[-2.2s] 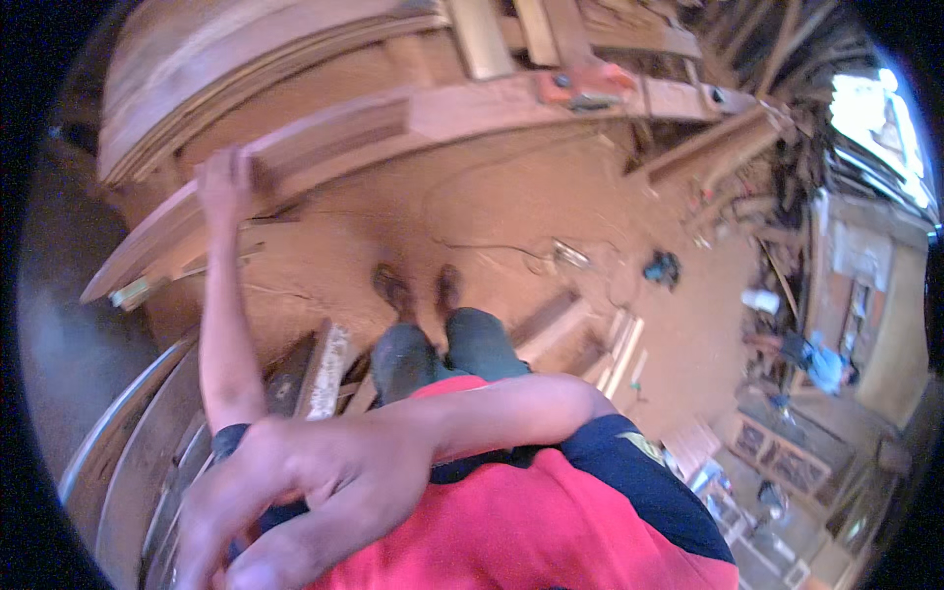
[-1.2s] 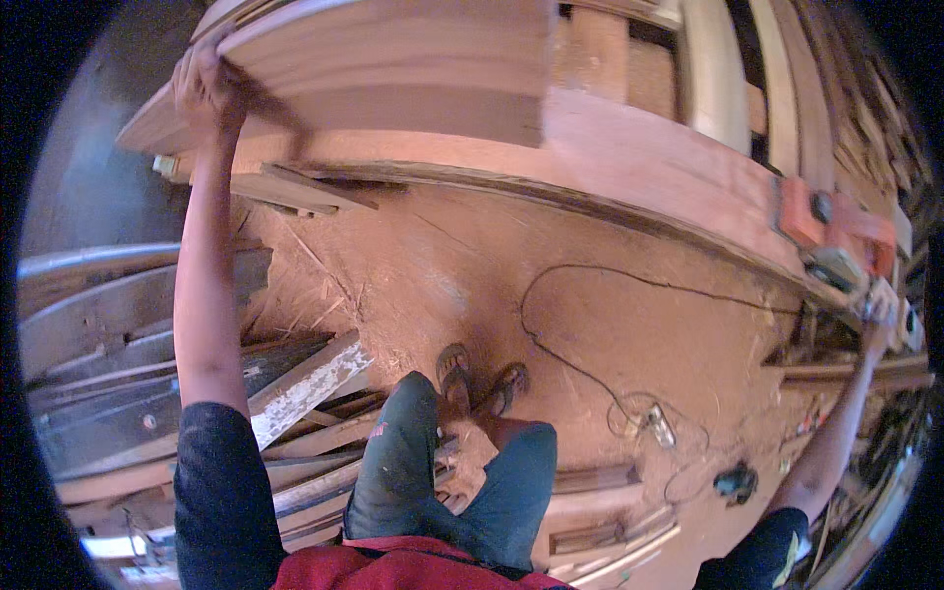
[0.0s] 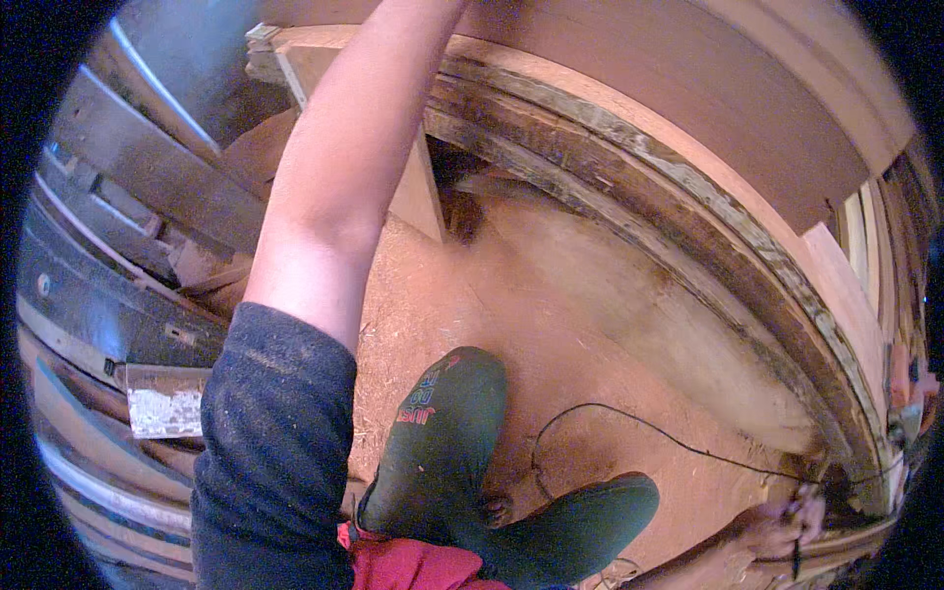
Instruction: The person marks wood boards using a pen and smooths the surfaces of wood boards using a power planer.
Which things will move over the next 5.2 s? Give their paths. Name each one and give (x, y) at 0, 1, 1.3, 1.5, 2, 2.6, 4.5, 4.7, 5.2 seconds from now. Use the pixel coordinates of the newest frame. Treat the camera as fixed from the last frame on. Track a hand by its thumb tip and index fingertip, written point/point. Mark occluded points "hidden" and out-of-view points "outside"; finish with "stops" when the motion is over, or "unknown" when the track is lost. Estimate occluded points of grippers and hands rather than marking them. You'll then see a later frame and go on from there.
reddish wood board with striped grain: hidden (681, 46) (654, 63) (628, 55) (619, 26) (619, 26) hidden hidden hidden
black pen: (798, 549) (903, 206) (886, 194) (915, 321) (805, 312) (806, 307) hidden hidden hidden
right hand: (814, 510)/(819, 498) (861, 170)/(861, 165) (850, 152)/(856, 170) unknown

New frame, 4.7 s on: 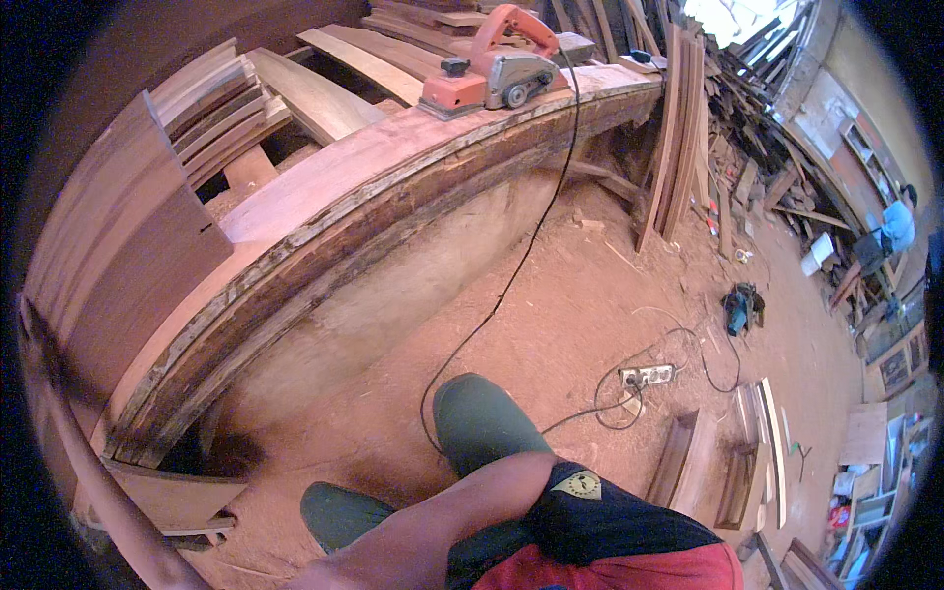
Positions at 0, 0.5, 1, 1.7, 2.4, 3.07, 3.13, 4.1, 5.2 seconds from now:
reddish wood board with striped grain: hidden hidden (92, 266) (101, 361) (89, 417) (160, 337) (168, 345) stops
smooth purplish wood board: hidden hidden hidden (102, 230) (102, 230) (102, 230) (102, 230) (102, 230) (115, 213)

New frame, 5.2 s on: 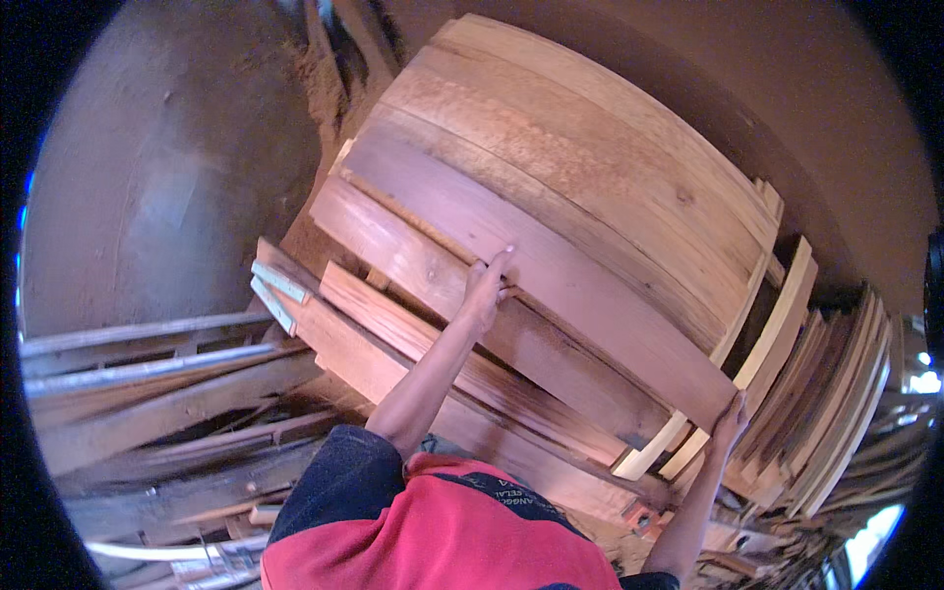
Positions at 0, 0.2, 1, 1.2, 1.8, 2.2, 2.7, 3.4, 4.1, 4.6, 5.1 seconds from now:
smooth purplish wood board: (546, 265) (557, 277) (565, 301) (569, 300) (540, 291) (532, 292) (538, 291) (538, 292) (539, 294) (547, 289) (545, 289)
left hand: (500, 251)/(503, 253) (508, 256)/(512, 249) (500, 274)/(500, 229) (510, 280)/(512, 235) (513, 276)/(513, 236) (508, 280)/(508, 239) (513, 279)/(507, 238) (507, 279)/(504, 238) stops
right hand: (740, 393)/(725, 388) (731, 404)/(719, 400) (696, 374)/(687, 385) (693, 371)/(685, 381) (679, 367)/(696, 361) (676, 370)/(690, 363) stops

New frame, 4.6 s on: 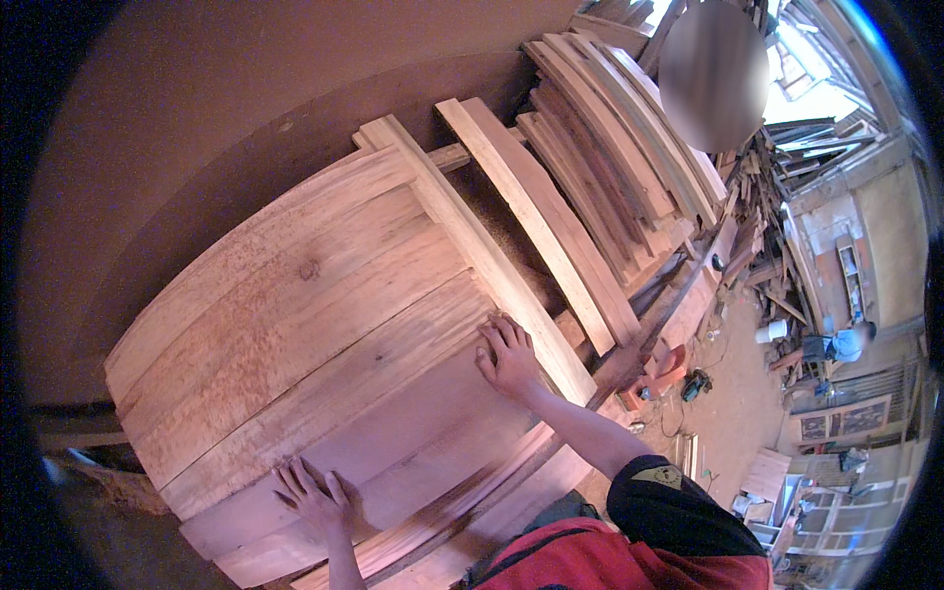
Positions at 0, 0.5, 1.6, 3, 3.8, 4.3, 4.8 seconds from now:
reddish wood board with striped grain: (443, 513) (443, 513) (431, 497) (458, 535) outside outside outside
left hand: (326, 478)/(290, 460) (324, 475)/(290, 460) (497, 578)/(493, 574) (470, 533)/(455, 545) outside outside/(561, 589) outside/(568, 579)
right hand: (481, 351)/(485, 327) (481, 352)/(485, 327) (528, 402)/(530, 380) (600, 445)/(595, 439) outside outside outside

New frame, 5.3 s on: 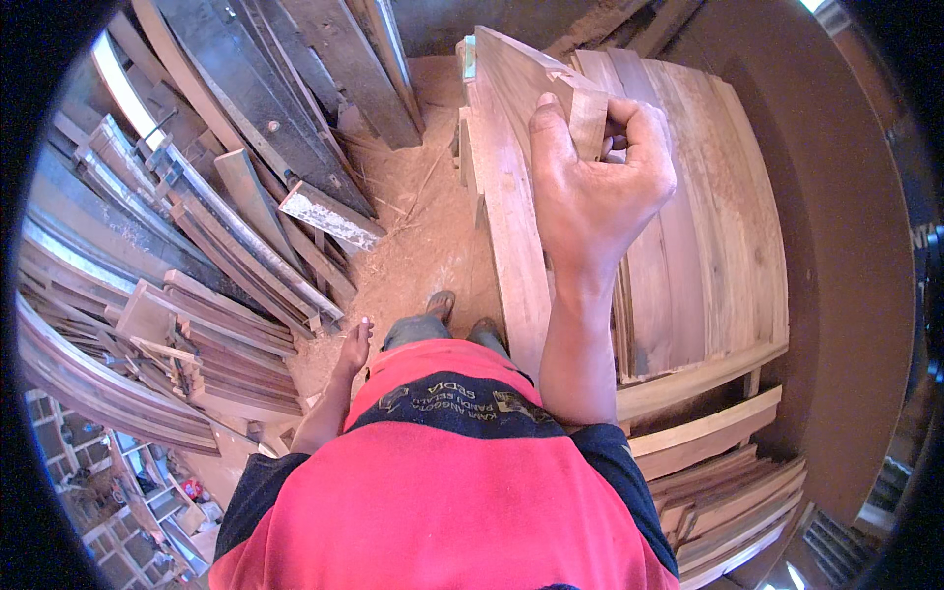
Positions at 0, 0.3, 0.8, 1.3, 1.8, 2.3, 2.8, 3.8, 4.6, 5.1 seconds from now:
reddish wood board with striped grain: (531, 81) (525, 83) (525, 176) (518, 227) (525, 208) (520, 235) stops
orange power planer: (567, 486) (567, 486) (567, 486) (567, 486) (565, 486) (563, 486) (558, 486) (557, 381) (553, 300) (532, 218)
left hand: (363, 318)/(370, 324) (363, 324)/(369, 331) (364, 332)/(371, 340) (355, 317)/(362, 323) (360, 325)/(363, 332) (397, 304)/(397, 315) (391, 301)/(393, 309) (360, 328)/(363, 336) (352, 314)/(358, 321) (340, 282)/(346, 292)
right hand: (549, 113)/(583, 116) (557, 108)/(585, 116) (553, 305)/(571, 311) (534, 384)/(545, 382) (533, 336)/(549, 331) (552, 516)/(572, 497) (551, 504)/(559, 497) (558, 405)/(548, 405) (550, 314)/(544, 334) (533, 241)/(529, 266)

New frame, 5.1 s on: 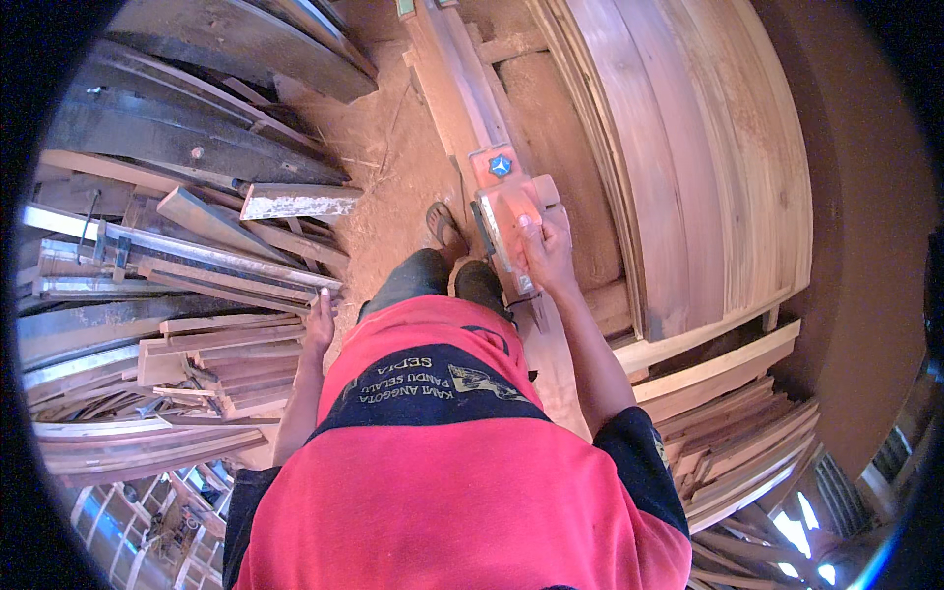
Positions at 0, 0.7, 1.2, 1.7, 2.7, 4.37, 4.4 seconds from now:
orange power planer: (513, 214) (455, 79) (426, 6) outside (520, 125) (550, 329) (548, 322)
left hand: (323, 290)/(334, 292) (283, 262)/(297, 268) (268, 217)/(286, 225) (261, 219)/(279, 228) (291, 234)/(303, 243) (338, 273)/(342, 280) (338, 273)/(342, 280)
right hand: (520, 222)/(520, 247) (474, 81)/(478, 114) (442, 9)/(449, 35) outside (546, 135)/(556, 142) (559, 348)/(553, 352) (558, 341)/(553, 348)

